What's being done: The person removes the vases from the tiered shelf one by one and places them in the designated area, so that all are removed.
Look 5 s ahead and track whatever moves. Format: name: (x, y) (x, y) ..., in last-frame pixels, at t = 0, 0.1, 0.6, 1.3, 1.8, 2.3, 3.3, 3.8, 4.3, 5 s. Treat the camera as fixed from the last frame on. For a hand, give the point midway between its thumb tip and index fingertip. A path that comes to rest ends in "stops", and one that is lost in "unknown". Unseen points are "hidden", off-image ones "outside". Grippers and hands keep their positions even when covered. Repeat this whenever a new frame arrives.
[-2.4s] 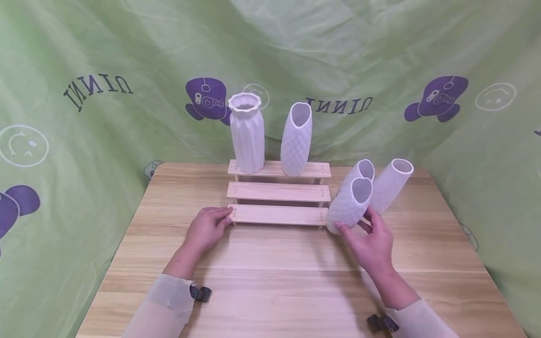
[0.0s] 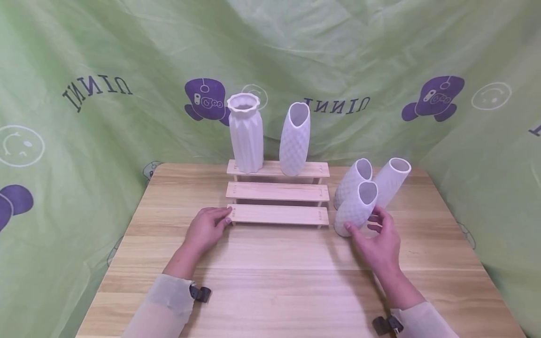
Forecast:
right hand: (363, 217) (365, 217) (364, 224) (341, 223) (331, 221) (322, 216) (308, 194) (304, 185) (301, 175) (298, 162)

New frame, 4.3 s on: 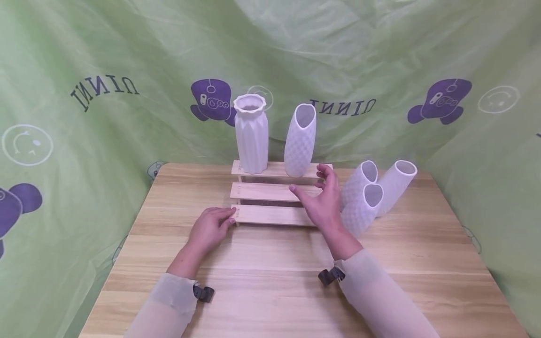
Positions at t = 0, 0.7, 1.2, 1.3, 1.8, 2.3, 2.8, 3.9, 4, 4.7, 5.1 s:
white diamond-textured vase: (300, 141) (300, 141) (300, 141) (300, 141) (300, 141) (301, 145) (303, 152) (304, 174) (305, 176) (312, 189) (316, 195)
right hand: (306, 176) (303, 163) (299, 155) (299, 154) (298, 153) (298, 156) (299, 164) (301, 187) (302, 189) (308, 202) (312, 208)

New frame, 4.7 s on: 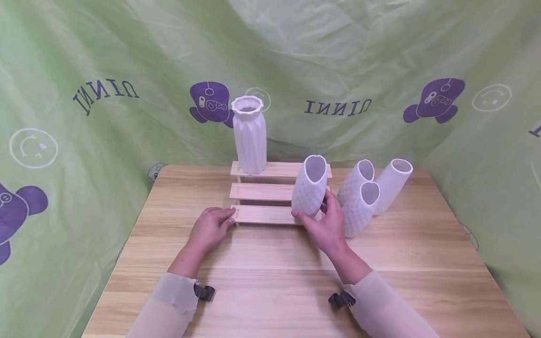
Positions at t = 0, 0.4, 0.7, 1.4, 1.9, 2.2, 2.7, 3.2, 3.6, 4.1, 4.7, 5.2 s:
white diamond-textured vase: (309, 188) (313, 194) (315, 200) (329, 210) (341, 218) (350, 223) (368, 229) (381, 231) (390, 228) (392, 222) (391, 215) (389, 212)
right hand: (306, 202) (310, 207) (312, 212) (324, 224) (335, 231) (342, 236) (359, 241) (372, 244) (382, 238) (387, 231) (387, 225) (385, 222)

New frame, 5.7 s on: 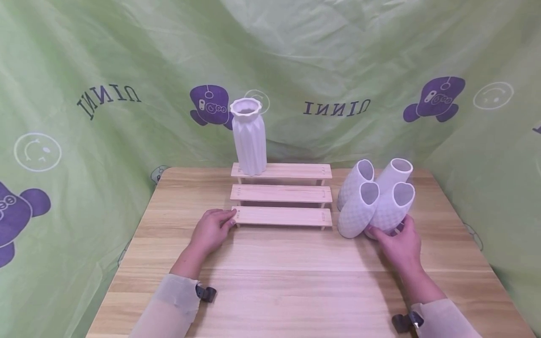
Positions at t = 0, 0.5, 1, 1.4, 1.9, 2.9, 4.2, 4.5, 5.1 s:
right hand: (387, 221) (386, 223) (391, 226) (390, 231) (383, 238) (361, 240) (322, 227) (315, 221) (304, 212)

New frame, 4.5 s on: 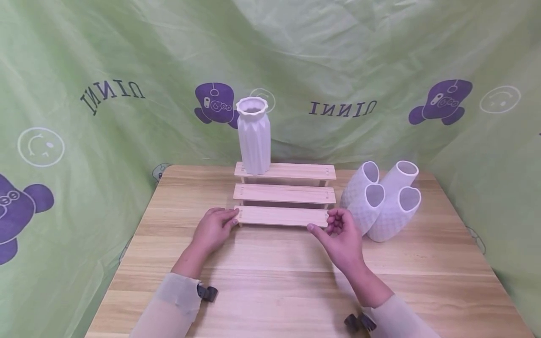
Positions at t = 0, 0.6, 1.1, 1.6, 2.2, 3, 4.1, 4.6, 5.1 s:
right hand: (320, 222) (309, 213) (300, 201) (292, 189) (283, 179) (271, 164) (256, 145) (258, 146) (261, 151)

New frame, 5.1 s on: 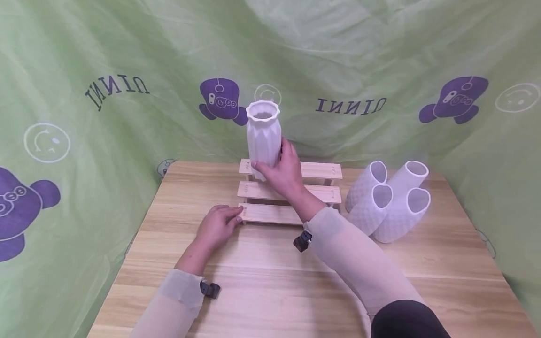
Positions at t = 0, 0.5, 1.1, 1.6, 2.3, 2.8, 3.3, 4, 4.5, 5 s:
white ribbed vase with scalloped rim: (265, 142) (267, 148) (269, 164) (274, 172) (282, 182) (287, 188) (294, 197) (304, 209) (316, 216) (330, 223)
right hand: (266, 149) (268, 156) (271, 174) (274, 181) (281, 191) (286, 198) (293, 206) (302, 219) (312, 224) (325, 232)

